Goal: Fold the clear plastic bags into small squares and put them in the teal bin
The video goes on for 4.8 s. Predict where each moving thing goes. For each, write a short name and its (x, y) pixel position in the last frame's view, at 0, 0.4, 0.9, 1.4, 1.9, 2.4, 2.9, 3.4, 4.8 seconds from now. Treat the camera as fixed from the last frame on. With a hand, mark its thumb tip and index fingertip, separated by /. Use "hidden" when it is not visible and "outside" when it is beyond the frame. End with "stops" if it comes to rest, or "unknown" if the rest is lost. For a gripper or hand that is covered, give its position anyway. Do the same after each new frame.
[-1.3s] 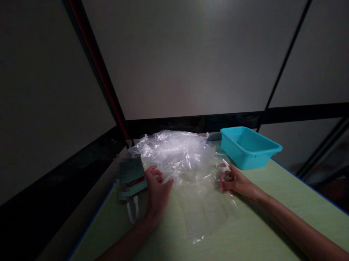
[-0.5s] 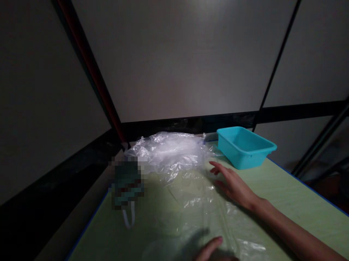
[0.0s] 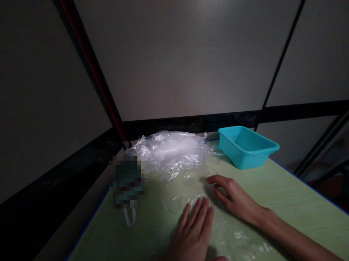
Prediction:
clear plastic bag: (215, 217) (205, 224) (207, 226) (212, 225) (214, 227) (212, 237) (212, 232) (211, 226) (214, 230)
left hand: (221, 258)/(214, 209) (200, 211)/(198, 187) (202, 219)/(195, 187) (200, 218)/(194, 186) (196, 210)/(189, 181) (194, 223)/(194, 197) (197, 223)/(194, 196) (197, 220)/(193, 189) outside/(212, 220)
right hand: (214, 190)/(204, 186) (205, 204)/(195, 182) (207, 221)/(199, 189) (228, 211)/(218, 183) (230, 205)/(221, 178) (195, 232)/(190, 197) (230, 214)/(220, 187) (228, 222)/(219, 182) (218, 248)/(208, 200)

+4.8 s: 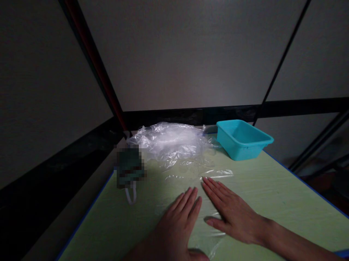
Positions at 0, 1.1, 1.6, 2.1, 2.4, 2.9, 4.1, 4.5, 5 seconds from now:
clear plastic bag: (204, 210) (205, 212) (209, 211) (230, 215) (222, 214) (212, 202) (206, 208) (208, 204) (205, 201)
right hand: (207, 224)/(201, 186) (256, 236)/(236, 222) (249, 226)/(238, 223) (269, 182)/(274, 194) (233, 174)/(239, 181) (230, 166)/(229, 166) (198, 193)/(192, 173) (218, 182)/(213, 165) (217, 182)/(214, 164)

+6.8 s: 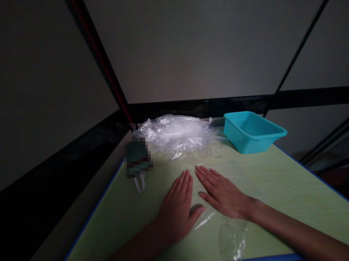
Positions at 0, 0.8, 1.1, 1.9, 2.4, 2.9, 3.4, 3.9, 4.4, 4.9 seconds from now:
clear plastic bag: (206, 199) (211, 197) (218, 194) (207, 196) (208, 193) (211, 196) (212, 192) (216, 188) (218, 189) (213, 185)
left hand: (202, 208)/(194, 179) (203, 211)/(194, 179) (221, 242)/(222, 193) outside/(253, 256) outside (245, 260)/(247, 256) (234, 252)/(229, 259) (210, 203)/(212, 206) (208, 208)/(223, 191) (228, 246)/(232, 206)
right hand: (201, 196)/(194, 173) (225, 184)/(218, 163) (231, 172)/(223, 155) (226, 191)/(219, 167) (231, 184)/(223, 163) (242, 168)/(235, 153) (249, 158)/(239, 159) (251, 158)/(241, 161) (255, 189)/(241, 176) outside/(232, 202)

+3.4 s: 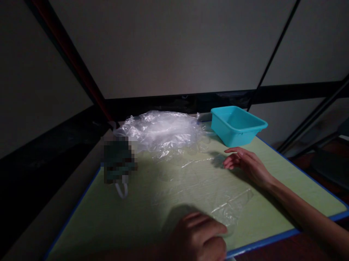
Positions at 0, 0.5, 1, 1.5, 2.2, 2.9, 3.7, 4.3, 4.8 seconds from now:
clear plastic bag: (201, 188) (205, 184) (207, 185) (202, 181) (197, 182) (199, 196) (204, 196) (205, 195) (202, 195)
left hand: (223, 246)/(219, 254) (199, 200)/(201, 204) (197, 206)/(212, 186) (217, 241)/(221, 200) (221, 249)/(222, 205) (175, 165)/(180, 161) (188, 171)/(190, 174) (197, 192)/(195, 169) (194, 188)/(192, 167)
right hand: (236, 151)/(226, 153) (237, 152)/(228, 155) (242, 182)/(228, 170) (239, 254)/(220, 196) (225, 181)/(216, 152) (205, 168)/(197, 164) (210, 162)/(198, 162) (205, 174)/(193, 164) (205, 171)/(194, 161)

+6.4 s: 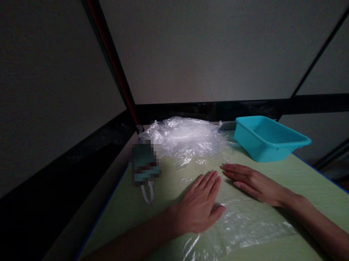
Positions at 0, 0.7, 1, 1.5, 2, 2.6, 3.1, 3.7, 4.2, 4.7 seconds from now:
right hand: (234, 186)/(220, 174) (233, 185)/(221, 176) (233, 185)/(222, 177) (233, 185)/(222, 177) (233, 185)/(222, 177) (233, 184)/(222, 178) (233, 184)/(222, 177) (235, 183)/(224, 177) (235, 193)/(225, 187) (238, 191)/(224, 188)

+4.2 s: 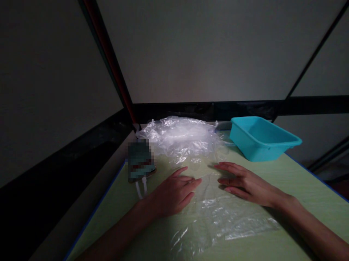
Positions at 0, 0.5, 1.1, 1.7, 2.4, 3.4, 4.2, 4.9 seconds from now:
clear plastic bag: (217, 209) (216, 209) (211, 217) (205, 218) (204, 215) (209, 222) (211, 224) (212, 225)
left hand: (193, 193)/(203, 184) (190, 190)/(199, 184) (190, 187)/(197, 179) (192, 192)/(200, 183) (185, 179)/(195, 170) (190, 188)/(201, 181) (196, 199)/(209, 196) (197, 199)/(208, 196)
right hand: (226, 191)/(217, 185) (229, 189)/(217, 186) (234, 203)/(218, 203) (229, 213)/(209, 213) (218, 190)/(205, 182) (220, 188)/(208, 179) (219, 194)/(207, 188) (221, 199)/(209, 192)

